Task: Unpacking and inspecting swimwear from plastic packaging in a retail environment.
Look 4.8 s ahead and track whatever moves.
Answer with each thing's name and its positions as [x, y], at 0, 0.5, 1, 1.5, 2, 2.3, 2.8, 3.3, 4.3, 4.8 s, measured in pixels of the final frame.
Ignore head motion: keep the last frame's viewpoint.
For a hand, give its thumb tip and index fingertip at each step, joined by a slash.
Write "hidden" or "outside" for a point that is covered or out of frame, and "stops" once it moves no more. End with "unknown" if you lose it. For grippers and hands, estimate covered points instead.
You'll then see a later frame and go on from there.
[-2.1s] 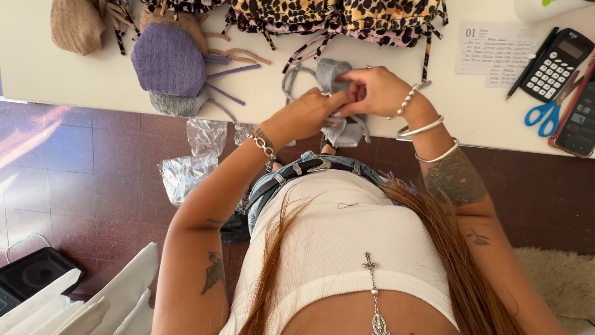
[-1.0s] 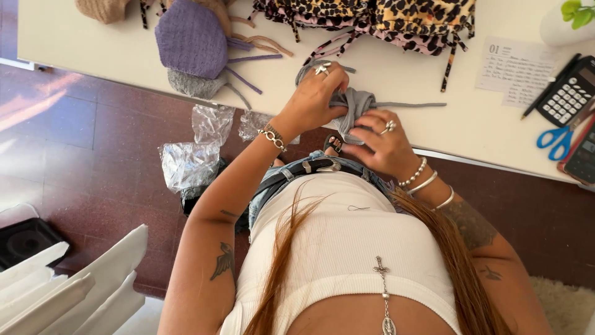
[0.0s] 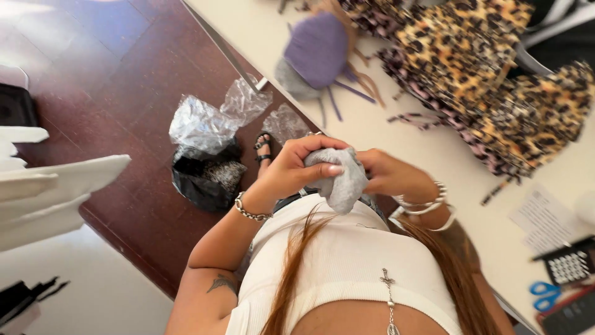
grey bikini bottom: [340, 178] [230, 22] [248, 1] stops
purple bikini bottom: hidden hidden hidden [327, 263] [327, 263] [329, 295] outside [443, 306] [472, 195] [485, 197]
left hand: [345, 167]/[347, 141] [232, 22]/[229, 6] outside [321, 207]/[334, 192] [274, 273]/[293, 269] [291, 281]/[306, 277] outside [401, 293]/[418, 280] [459, 192]/[480, 190] [484, 204]/[513, 190]
right hand: [349, 186]/[341, 178] [252, 16]/[244, 4] [286, 72]/[285, 62] [299, 226]/[300, 225] [309, 250]/[304, 256] [331, 309]/[326, 307] outside outside [490, 215]/[495, 207] [528, 216]/[521, 214]

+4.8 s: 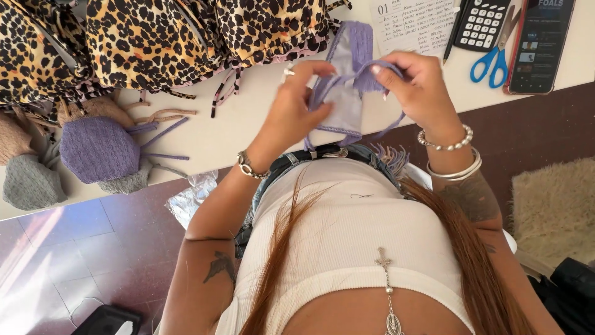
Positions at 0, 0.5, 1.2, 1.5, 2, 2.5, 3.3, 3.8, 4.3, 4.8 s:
purple bikini bottom: [346, 79] [339, 88] [347, 91] [344, 95] [348, 73] [351, 99] [339, 124] [266, 147] [126, 254] outside
left hand: [331, 106]/[331, 73] [310, 129]/[308, 113] [285, 135]/[292, 121] [301, 130]/[297, 123] [350, 133]/[355, 126] [340, 116]/[342, 105] [335, 149]/[315, 87] [272, 152]/[260, 145] [126, 257]/[102, 234] outside
right hand: [373, 71]/[370, 72] [354, 131]/[352, 117] [395, 125]/[387, 122] [380, 127]/[373, 127] [350, 115]/[343, 114] [343, 59]/[351, 39] [347, 120]/[346, 98] [262, 133]/[262, 129] [149, 216]/[124, 224] outside

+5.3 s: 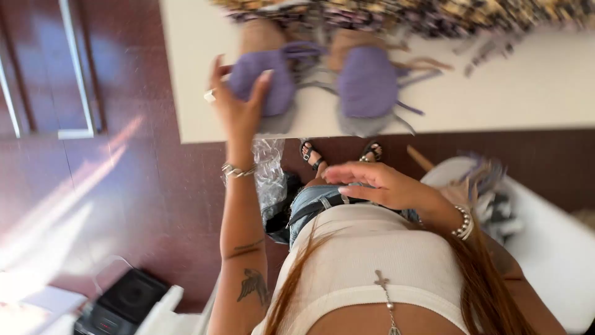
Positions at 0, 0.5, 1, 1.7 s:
purple bikini bottom: [263, 82] [377, 121] hidden hidden
beige bikini bottom: hidden [464, 194] [475, 203] outside
left hand: [264, 76]/[219, 58] [407, 177]/[393, 146] [431, 255]/[425, 234] [517, 235]/[496, 224]
right hand: [342, 188]/[324, 167] [409, 195]/[409, 195] [433, 200]/[435, 200] [533, 240]/[531, 229]

